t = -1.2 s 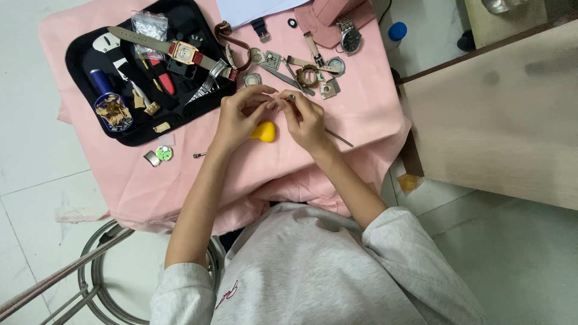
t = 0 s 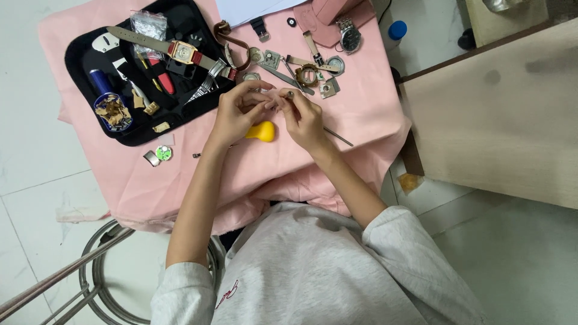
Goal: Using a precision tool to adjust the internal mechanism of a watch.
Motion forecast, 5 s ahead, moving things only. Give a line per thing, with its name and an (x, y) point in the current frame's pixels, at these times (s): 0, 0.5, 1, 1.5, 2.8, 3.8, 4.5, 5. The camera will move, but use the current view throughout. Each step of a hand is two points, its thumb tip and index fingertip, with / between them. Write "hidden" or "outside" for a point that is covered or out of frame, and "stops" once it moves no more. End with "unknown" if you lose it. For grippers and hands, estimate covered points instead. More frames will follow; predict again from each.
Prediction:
small watchmaker's hammer: (329, 131) (329, 131) (329, 131) (329, 131) (329, 131) (329, 131) (329, 131) (317, 125)
small metal pin punch: (288, 97) (288, 97) (289, 97) (289, 99) (283, 103) (281, 103) (272, 103) (272, 100)
left hand: (267, 106)/(271, 88) (268, 105)/(273, 92) (270, 105)/(272, 93) (270, 105)/(272, 96) (269, 106)/(270, 97) (281, 110)/(283, 97) (276, 104)/(276, 97) (270, 105)/(272, 98)
right hand: (281, 97)/(276, 98) (281, 98)/(276, 98) (283, 97)/(277, 99) (282, 97)/(277, 99) (274, 101)/(275, 101) (276, 105)/(278, 109) (271, 110)/(276, 108) (330, 136)/(337, 132)

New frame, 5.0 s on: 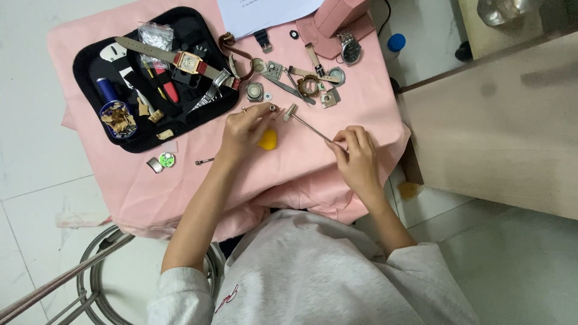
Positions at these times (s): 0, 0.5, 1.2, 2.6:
small watchmaker's hammer: (317, 133) (322, 115) (307, 125) (308, 124)
right hand: (330, 144)/(336, 140) (339, 129)/(339, 129) (324, 134)/(320, 136) (330, 138)/(327, 131)

